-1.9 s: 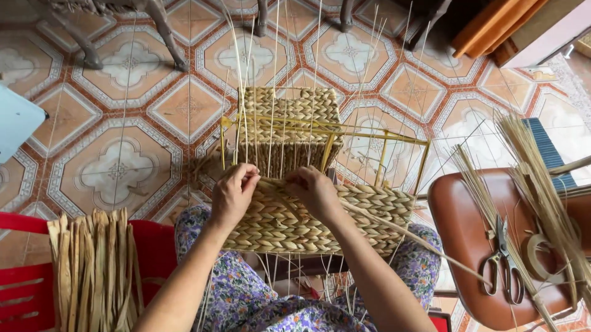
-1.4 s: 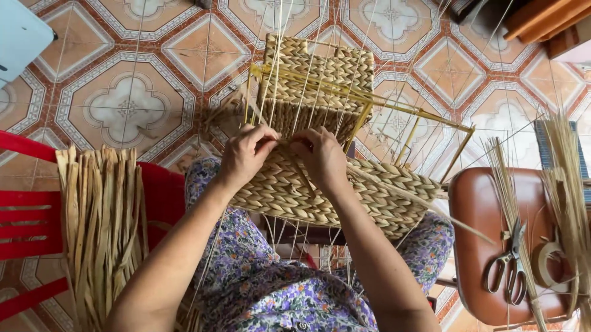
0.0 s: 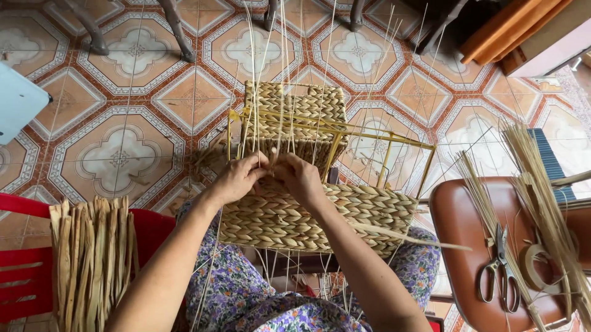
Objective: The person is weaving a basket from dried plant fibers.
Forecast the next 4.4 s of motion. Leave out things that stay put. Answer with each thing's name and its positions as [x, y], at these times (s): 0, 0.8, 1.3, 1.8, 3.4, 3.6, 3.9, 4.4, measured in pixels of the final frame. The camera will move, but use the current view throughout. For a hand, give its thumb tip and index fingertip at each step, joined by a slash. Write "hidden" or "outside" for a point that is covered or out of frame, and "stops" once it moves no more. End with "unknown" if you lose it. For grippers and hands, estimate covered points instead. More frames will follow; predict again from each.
pale tapered fiber strand: [379, 230] [311, 223] [305, 215] [301, 210] [302, 212] [301, 213] [309, 221] [365, 249]
left hand: [265, 171]/[267, 169] [274, 167]/[272, 169] [136, 209]/[117, 187] [48, 238]/outside unknown
right hand: [279, 168]/[279, 165] [291, 178]/[299, 179] [292, 179]/[300, 180] [291, 179]/[298, 178] [291, 184]/[299, 183] [292, 183]/[300, 183] [297, 183]/[300, 180] [290, 199]/[300, 191]

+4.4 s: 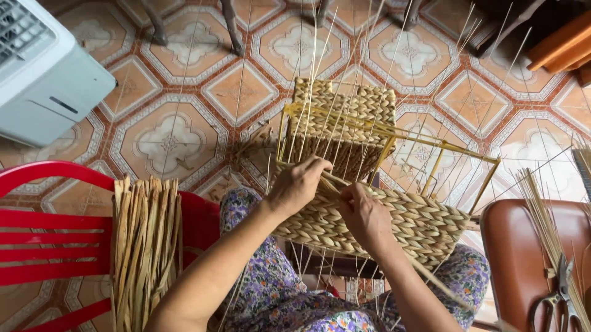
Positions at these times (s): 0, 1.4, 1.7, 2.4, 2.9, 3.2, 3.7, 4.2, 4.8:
pale tapered fiber strand: [411, 260] [416, 176] [414, 183] [435, 233] [436, 232] [441, 238] [429, 257] [430, 258] [435, 263]
left hand: [317, 163]/[322, 165] [322, 169]/[327, 166] [332, 170]/[334, 167] [332, 164]/[334, 159] [336, 167]/[338, 165] [342, 171]/[341, 168] [348, 176]/[350, 173] [330, 162]/[334, 157] [343, 166]/[341, 164]
right hand: [337, 200]/[347, 194] [339, 167]/[338, 160] [365, 181]/[355, 183] [356, 190]/[362, 181] [354, 188]/[351, 184] [358, 167]/[356, 158] [355, 180]/[359, 172] [383, 182]/[381, 179] [362, 182]/[363, 178]

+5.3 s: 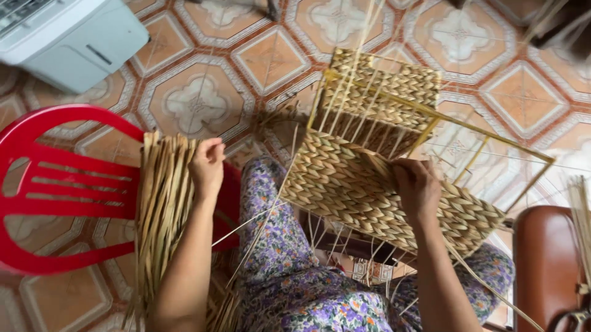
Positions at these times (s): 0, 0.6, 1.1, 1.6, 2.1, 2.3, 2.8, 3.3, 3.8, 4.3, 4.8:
long dried fiber strand: hidden [185, 215] [211, 151] [384, 192] [545, 308] [516, 256] [478, 226] [480, 221] [477, 219] [497, 224] [507, 228]
pale tapered fiber strand: [454, 254] [449, 250] [456, 257] [467, 259] [452, 238] [452, 239] [409, 222] [296, 111] [326, 158] [397, 160] [473, 195]
left hand: [222, 146]/[220, 141] [196, 197]/[194, 192] [218, 144]/[220, 146] [366, 182]/[372, 176] [375, 148]/[372, 147] [370, 160]/[380, 154] [368, 160]/[374, 152] [374, 147]/[372, 144] [374, 150]/[373, 148] [382, 138]/[382, 131] [379, 149]/[375, 149]
right hand: [398, 167]/[398, 162] [396, 166]/[396, 161] [398, 168]/[397, 161] [440, 182]/[436, 171] [480, 188]/[477, 177] [449, 183]/[447, 174] [413, 169]/[415, 160] [395, 156]/[396, 152] [379, 149]/[387, 151] [385, 173]/[396, 165] [400, 166]/[403, 153]

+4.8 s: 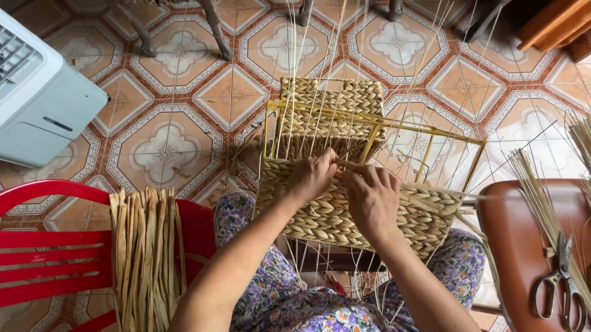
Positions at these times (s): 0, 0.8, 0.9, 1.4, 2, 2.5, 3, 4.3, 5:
partly woven basket on yellow frame: [358, 191] [357, 189] [358, 187] [358, 187] [359, 187] [358, 192] [358, 188] [352, 197] [344, 199]
long dried fiber strand: [457, 214] [425, 175] [452, 172] [417, 243] [450, 215] [459, 132] [436, 124] [420, 204] [477, 247]
pale tapered fiber strand: [425, 189] [407, 243] [408, 242] [421, 240] [432, 211] [441, 239] [383, 251] [395, 258] [395, 258]
left hand: [335, 164]/[332, 165] [337, 161]/[339, 157] [340, 166]/[340, 165] [350, 163]/[349, 163] [350, 162]/[351, 163] [352, 165]/[347, 167] [348, 163]/[348, 160] [257, 176]/[260, 175] [251, 182]/[254, 187]
right hand: [353, 177]/[352, 164] [382, 166]/[375, 167] [380, 174]/[370, 171] [358, 178]/[362, 172] [365, 176]/[369, 173] [371, 183]/[374, 179] [355, 154]/[365, 147] [453, 202]/[444, 201] [471, 232]/[452, 227]

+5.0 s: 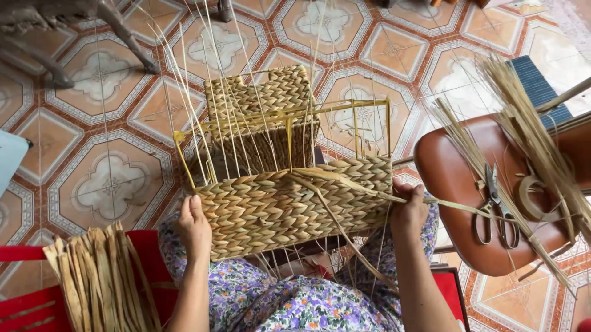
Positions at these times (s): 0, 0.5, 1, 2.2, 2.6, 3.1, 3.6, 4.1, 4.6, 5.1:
brown padded chair: [489, 194] [489, 194] [489, 194] [483, 196] [509, 215] [525, 235] [505, 229] stops
long dried fiber strand: [429, 200] [422, 199] [406, 199] [410, 204] [409, 206] [406, 215] [400, 199] [405, 200] [385, 215] [361, 202]
pale tapered fiber strand: [342, 231] [342, 231] [342, 231] [374, 191] [377, 190] [375, 189] [389, 158] [342, 91] [404, 100] [362, 163]
left hand: [195, 197]/[201, 201] [205, 186]/[199, 177] [289, 186]/[302, 171] [291, 174]/[292, 166] [291, 171]/[291, 164] [295, 172]/[296, 164] [296, 160]/[294, 162] [290, 160]/[292, 159] [298, 156]/[300, 159] [298, 147]/[301, 148]
right hand: [422, 188]/[404, 187] [439, 190]/[413, 195] [541, 203]/[524, 205] [545, 248]/[535, 234] [560, 275]/[549, 260] [563, 305]/[557, 289] [437, 270]/[429, 256] [307, 142]/[304, 140] [335, 152]/[327, 146] [357, 157]/[364, 158]

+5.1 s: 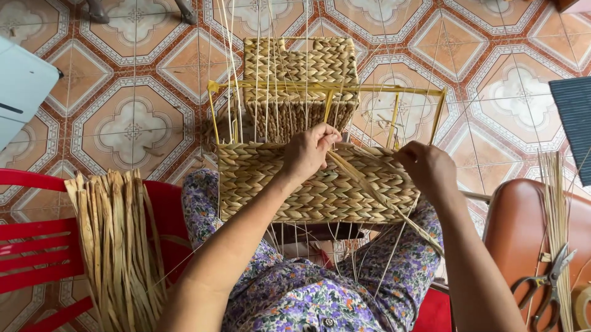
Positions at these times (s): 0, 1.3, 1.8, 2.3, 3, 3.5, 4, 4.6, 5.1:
long dried fiber strand: [388, 203] [405, 148] [402, 188] [394, 178] [425, 186] [394, 181] [400, 179] [429, 190] [460, 167]
pale tapered fiber strand: [397, 164] [417, 188] [412, 174] [413, 178] [470, 112] [422, 172] [441, 190] [438, 147] [423, 190]
left hand: [335, 135]/[337, 136] [338, 145]/[339, 137] [348, 148]/[352, 146] [339, 141]/[337, 138] [348, 146]/[351, 133] [360, 148]/[363, 144] [352, 139]/[350, 132] [363, 142]/[363, 137] [370, 144]/[370, 143]
right hand: [392, 157]/[399, 160] [372, 126]/[368, 128] [384, 157]/[384, 145] [382, 168]/[391, 163] [372, 140]/[371, 137] [388, 156]/[393, 147] [386, 176]/[393, 167] [381, 146]/[377, 139] [416, 142]/[407, 138]

